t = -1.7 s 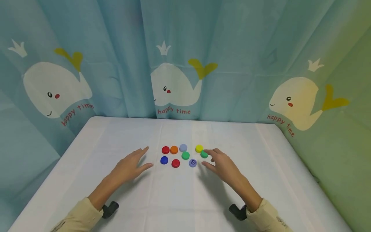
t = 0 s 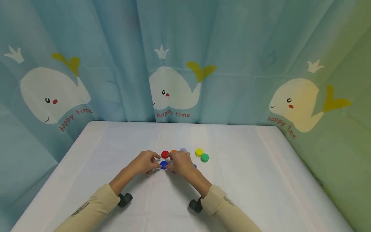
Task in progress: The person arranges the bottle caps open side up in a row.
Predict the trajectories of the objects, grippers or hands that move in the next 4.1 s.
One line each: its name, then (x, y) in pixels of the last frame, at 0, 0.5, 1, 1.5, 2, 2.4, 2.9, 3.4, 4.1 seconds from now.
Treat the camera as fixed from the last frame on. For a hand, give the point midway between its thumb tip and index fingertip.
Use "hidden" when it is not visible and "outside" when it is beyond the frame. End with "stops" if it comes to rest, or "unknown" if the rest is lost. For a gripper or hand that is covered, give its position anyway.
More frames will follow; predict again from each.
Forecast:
dark blue bottle cap: (164, 165) (164, 164) (163, 164) (159, 162) (157, 162) (158, 169) (157, 179) (157, 185) (159, 186)
left hand: (160, 164) (162, 165) (161, 167) (160, 164) (158, 166) (156, 173) (157, 181) (156, 187) (159, 186)
right hand: (166, 163) (164, 167) (163, 167) (159, 164) (159, 166) (158, 174) (159, 184) (159, 189) (160, 189)

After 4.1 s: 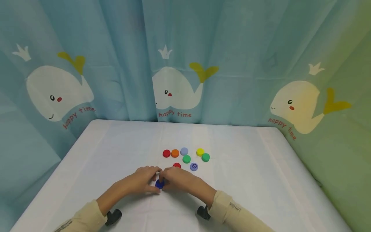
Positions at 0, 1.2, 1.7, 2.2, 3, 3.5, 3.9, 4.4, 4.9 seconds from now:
red bottle cap: (166, 153) (166, 153) (166, 153) (166, 151) (167, 149) (171, 152) (172, 159) (172, 172) (172, 178)
left hand: (160, 184) (163, 154) (165, 155) (166, 153) (166, 150) (170, 153) (173, 161) (171, 175) (170, 184)
right hand: (161, 187) (167, 155) (167, 155) (166, 153) (167, 151) (172, 156) (174, 163) (174, 175) (175, 182)

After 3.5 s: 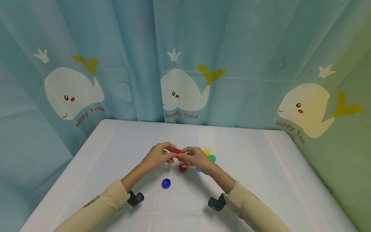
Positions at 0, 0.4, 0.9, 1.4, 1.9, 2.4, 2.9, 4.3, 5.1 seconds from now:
red bottle cap: (177, 152) (179, 159) (179, 172) (178, 178) (179, 183) stops
left hand: (177, 153) (179, 161) (177, 175) (176, 183) (176, 187) (177, 188) (178, 169) (181, 167) (181, 163)
right hand: (178, 156) (180, 163) (181, 175) (181, 182) (181, 187) (180, 188) (185, 171) (183, 169) (182, 166)

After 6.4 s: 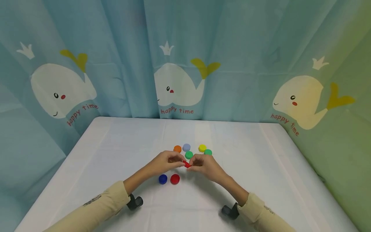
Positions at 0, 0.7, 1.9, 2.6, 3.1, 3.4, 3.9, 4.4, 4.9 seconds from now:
red bottle cap: (187, 164) (185, 173) (185, 178) stops
left hand: (185, 164) (183, 175) (184, 179) (182, 158) (174, 149) (172, 150) (174, 151) (174, 152) (175, 149)
right hand: (188, 170) (188, 178) (188, 183) (184, 161) (182, 150) (180, 149) stops

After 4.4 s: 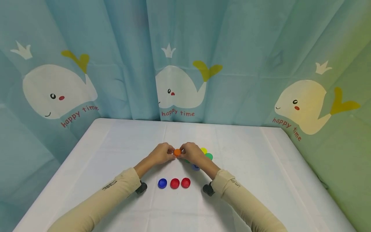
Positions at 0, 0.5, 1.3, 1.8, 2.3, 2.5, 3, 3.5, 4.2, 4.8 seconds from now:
orange bottle cap: (177, 153) (177, 151) (181, 152) (183, 149) (187, 153) (190, 156) (195, 168) (197, 178) (197, 184) (197, 184)
left hand: (175, 156) (175, 152) (179, 151) (181, 148) (186, 153) (188, 156) (194, 169) (194, 181) (194, 186) (194, 186)
right hand: (179, 155) (179, 154) (182, 153) (185, 150) (189, 155) (191, 159) (197, 173) (199, 182) (199, 189) (199, 188)

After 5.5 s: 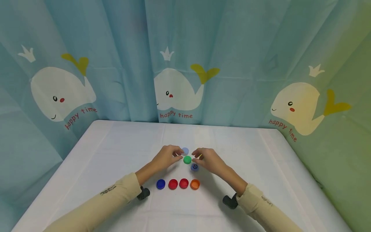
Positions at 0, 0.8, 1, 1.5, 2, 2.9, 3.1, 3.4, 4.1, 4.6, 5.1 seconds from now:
pale blue bottle cap: (185, 151) (184, 151) (185, 152) (185, 151) (185, 146) (195, 149) (199, 153) (202, 158) (208, 173) (207, 183) (207, 185)
left hand: (184, 156) (181, 152) (181, 153) (183, 152) (184, 145) (194, 148) (196, 152) (200, 159) (205, 175) (204, 186) (204, 190)
right hand: (192, 159) (188, 151) (187, 152) (187, 153) (186, 148) (197, 151) (199, 155) (203, 162) (212, 178) (212, 186) (211, 189)

